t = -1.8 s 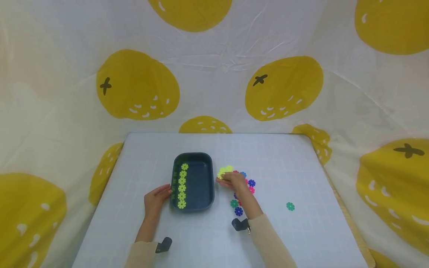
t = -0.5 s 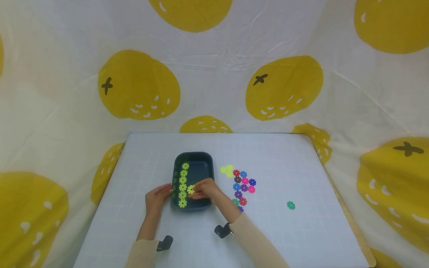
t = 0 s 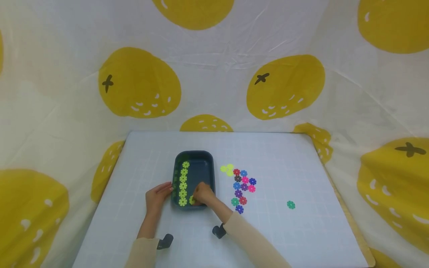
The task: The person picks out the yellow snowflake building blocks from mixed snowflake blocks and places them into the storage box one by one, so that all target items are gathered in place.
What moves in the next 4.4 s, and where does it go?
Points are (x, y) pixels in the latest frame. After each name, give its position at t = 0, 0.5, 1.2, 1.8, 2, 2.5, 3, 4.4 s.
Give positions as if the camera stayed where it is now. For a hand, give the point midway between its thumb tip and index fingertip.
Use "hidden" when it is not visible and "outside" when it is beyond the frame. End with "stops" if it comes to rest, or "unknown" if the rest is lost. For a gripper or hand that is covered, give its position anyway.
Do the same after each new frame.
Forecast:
yellow snowflake block: (230, 173) (230, 173) (230, 173) (230, 173) (230, 172) (230, 173) (229, 173) (193, 191)
right hand: (194, 200) (192, 202) (192, 202) (228, 167) (231, 171) (230, 172) (228, 172) (190, 190)

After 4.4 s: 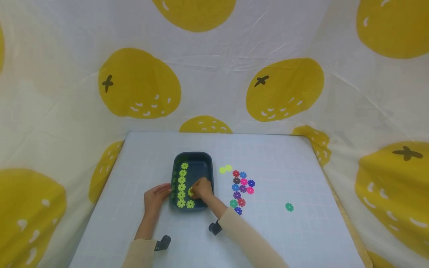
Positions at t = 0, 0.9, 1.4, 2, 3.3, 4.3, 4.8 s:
yellow snowflake block: (229, 168) (229, 168) (229, 168) (229, 168) (215, 161) (191, 187) (190, 188)
right hand: (189, 191) (206, 168) (231, 166) (229, 168) (215, 161) (190, 187) (191, 188)

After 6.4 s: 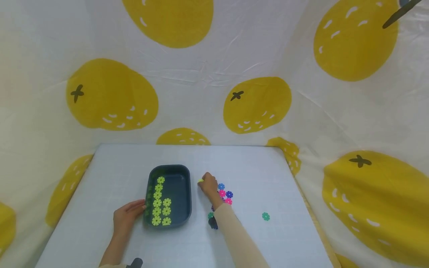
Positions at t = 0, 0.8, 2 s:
yellow snowflake block: (200, 181) (198, 178) (166, 190)
right hand: (199, 183) (199, 176) (166, 188)

